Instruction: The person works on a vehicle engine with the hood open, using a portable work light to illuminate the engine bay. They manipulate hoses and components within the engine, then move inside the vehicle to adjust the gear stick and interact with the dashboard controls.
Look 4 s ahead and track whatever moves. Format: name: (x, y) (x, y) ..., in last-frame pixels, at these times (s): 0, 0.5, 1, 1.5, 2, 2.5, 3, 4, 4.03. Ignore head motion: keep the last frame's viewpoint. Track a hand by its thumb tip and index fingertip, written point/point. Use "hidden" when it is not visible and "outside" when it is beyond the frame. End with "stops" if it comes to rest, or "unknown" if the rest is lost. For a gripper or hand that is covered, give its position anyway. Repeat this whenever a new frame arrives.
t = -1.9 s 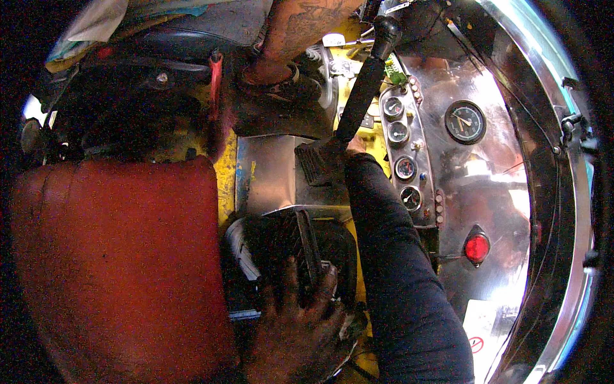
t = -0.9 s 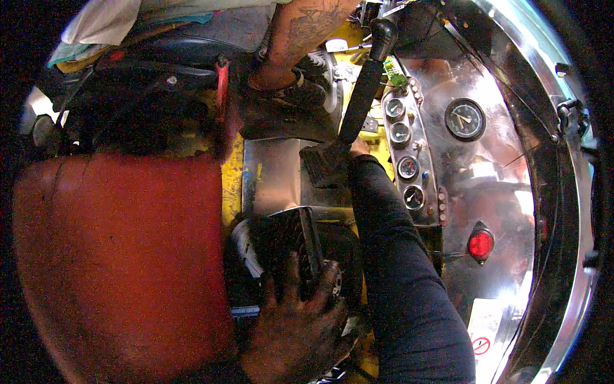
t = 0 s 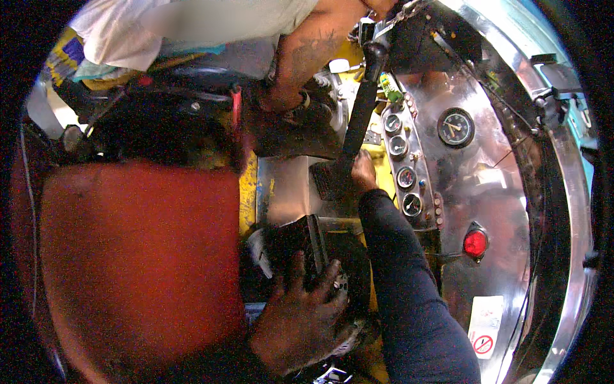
dark metal engine hatch cover: (312, 264) (303, 258) (297, 245) (298, 246) (311, 257) (312, 269) (303, 287) (323, 292) (323, 292)
left hand: (353, 328)/(340, 293) (341, 306)/(338, 280) (309, 252)/(330, 248) (329, 294)/(333, 275) (330, 313)/(327, 281) (336, 309)/(324, 277) (332, 321)/(324, 300) (350, 364)/(338, 335) (350, 364)/(338, 335)
right hand: (356, 158)/(355, 151) (350, 215)/(358, 201) (348, 216)/(357, 191) (336, 223)/(345, 209) (327, 286)/(335, 274) (328, 350)/(341, 329) (335, 376)/(345, 357) (328, 289)/(343, 268) (328, 289)/(342, 267)

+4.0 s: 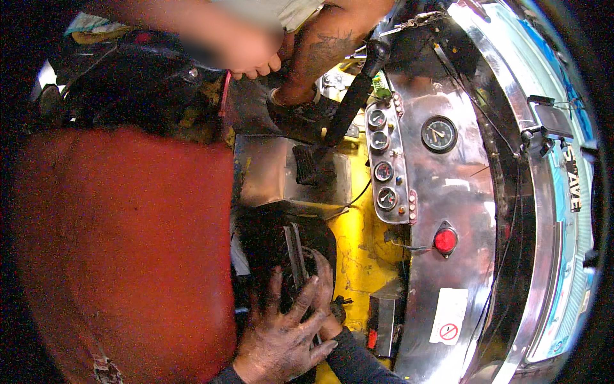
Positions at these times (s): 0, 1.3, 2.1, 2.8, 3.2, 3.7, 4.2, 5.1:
left hand: (331, 345)/(317, 317) (329, 343)/(323, 312) (331, 343)/(321, 314) (329, 342)/(320, 314) (329, 342)/(324, 308) (328, 342)/(323, 311) (324, 343)/(333, 296) (325, 343)/(330, 297)

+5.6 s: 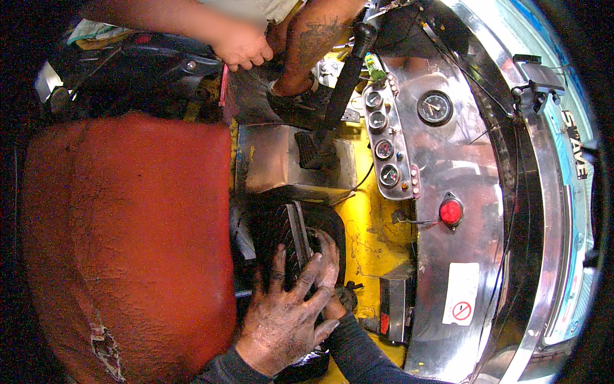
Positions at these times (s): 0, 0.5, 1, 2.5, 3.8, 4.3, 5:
dark metal engine hatch cover: (302, 252) (297, 250) (294, 258) (277, 228) (279, 233) (275, 232) (268, 235)
left hand: (331, 324)/(334, 273) (329, 322)/(329, 281) (307, 303)/(306, 239) outside stops
right hand: (306, 251)/(317, 231) (305, 249)/(318, 229) (297, 272)/(278, 266) (265, 263)/(266, 259) (265, 264)/(264, 267) (269, 267)/(260, 257) (257, 263)/(257, 259)

